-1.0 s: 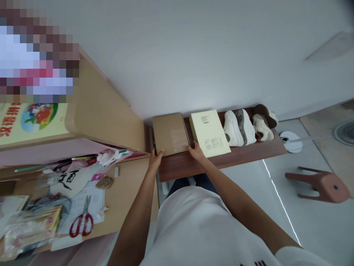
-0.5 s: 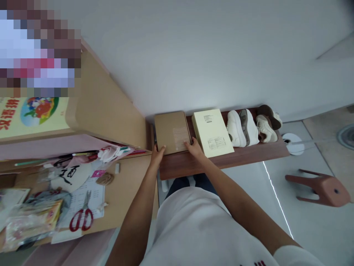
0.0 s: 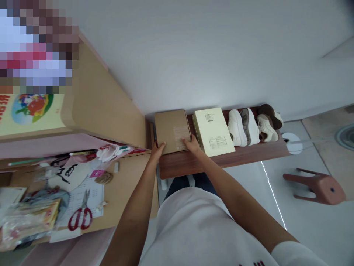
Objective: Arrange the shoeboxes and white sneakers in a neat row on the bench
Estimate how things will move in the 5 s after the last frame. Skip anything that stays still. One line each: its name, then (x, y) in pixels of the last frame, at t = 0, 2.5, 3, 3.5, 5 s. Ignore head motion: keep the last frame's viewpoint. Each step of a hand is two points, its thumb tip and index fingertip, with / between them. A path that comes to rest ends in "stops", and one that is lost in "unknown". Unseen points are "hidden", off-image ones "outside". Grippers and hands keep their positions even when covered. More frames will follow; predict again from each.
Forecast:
brown cardboard shoebox: (173, 132) (171, 130) (180, 128) (175, 127) (173, 132)
left hand: (165, 143)/(162, 139) (165, 144)/(165, 140) (168, 141)/(172, 143) (161, 143)/(163, 142) (163, 145)/(158, 140)
right hand: (182, 139)/(189, 134) (179, 140)/(179, 134) (192, 138)/(196, 128) (193, 135)/(191, 130) (188, 138)/(187, 136)

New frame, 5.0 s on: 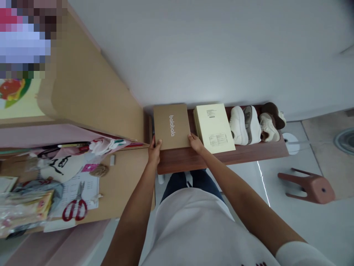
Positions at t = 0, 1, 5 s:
left hand: (161, 140)/(156, 134) (189, 140)/(180, 131) (207, 134)/(204, 136)
right hand: (188, 134)/(187, 132) (221, 133)/(221, 127) unknown

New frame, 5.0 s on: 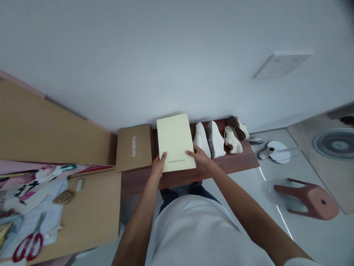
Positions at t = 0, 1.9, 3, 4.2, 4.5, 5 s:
white lace-up sneaker: (201, 140) (200, 139) (200, 141) (194, 135) (193, 135) (194, 138)
white lace-up sneaker: (216, 140) (216, 140) (215, 139) (208, 133) (208, 134) (207, 136)
left hand: (166, 152)/(167, 154) (166, 148)/(157, 145) (205, 153)/(201, 153) (202, 148)/(201, 148) (201, 148)/(201, 148) (211, 145)/(207, 138)

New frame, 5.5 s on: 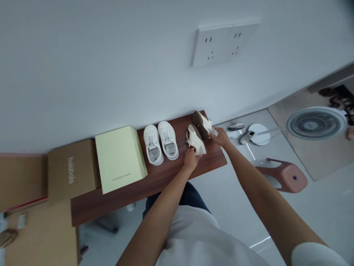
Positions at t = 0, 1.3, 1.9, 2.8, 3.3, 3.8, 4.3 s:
brown cardboard shoebox: (72, 170) (72, 170) (72, 170) (72, 170) (72, 170) (72, 172) (59, 190)
small cream sneaker with brown sole: (195, 140) hidden (184, 128) (184, 132) stops
small cream sneaker with brown sole: (204, 125) (197, 126) (196, 126) (196, 129) stops
right hand: (208, 134)/(211, 131) (201, 139)/(198, 135) (201, 138)/(198, 137) (184, 164)/(183, 159) (106, 213)/(105, 207) (80, 194)/(95, 178) (80, 191)/(89, 188)

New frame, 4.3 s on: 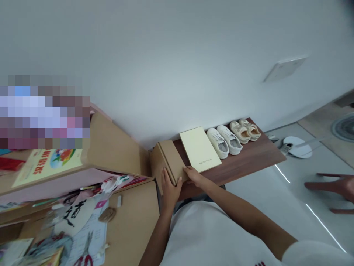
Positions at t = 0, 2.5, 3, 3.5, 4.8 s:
brown cardboard shoebox: (168, 164) (176, 154) (176, 154) (168, 160) (175, 160)
small cream sneaker with brown sole: (240, 132) (239, 128) (252, 131) stops
small cream sneaker with brown sole: (249, 129) (256, 126) (260, 127) stops
left hand: (180, 178)/(166, 168) (252, 133)/(250, 133) (263, 145)/(254, 140) (177, 174)/(159, 181) (166, 178)/(157, 176)
right hand: (182, 166)/(181, 168) (266, 129)/(263, 130) (267, 130)/(261, 132) (219, 167)/(213, 153) (204, 178)/(199, 168)

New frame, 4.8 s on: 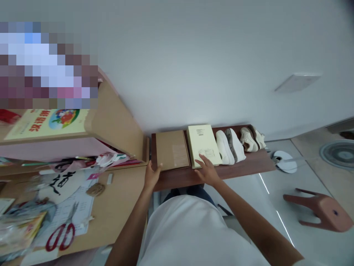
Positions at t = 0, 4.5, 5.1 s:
brown cardboard shoebox: (172, 150) (175, 144) (167, 144)
left hand: (160, 165)/(151, 161) (164, 154)/(169, 156) (155, 157)/(154, 152)
right hand: (197, 171)/(195, 161) (187, 150)/(188, 143) (184, 148)/(181, 148)

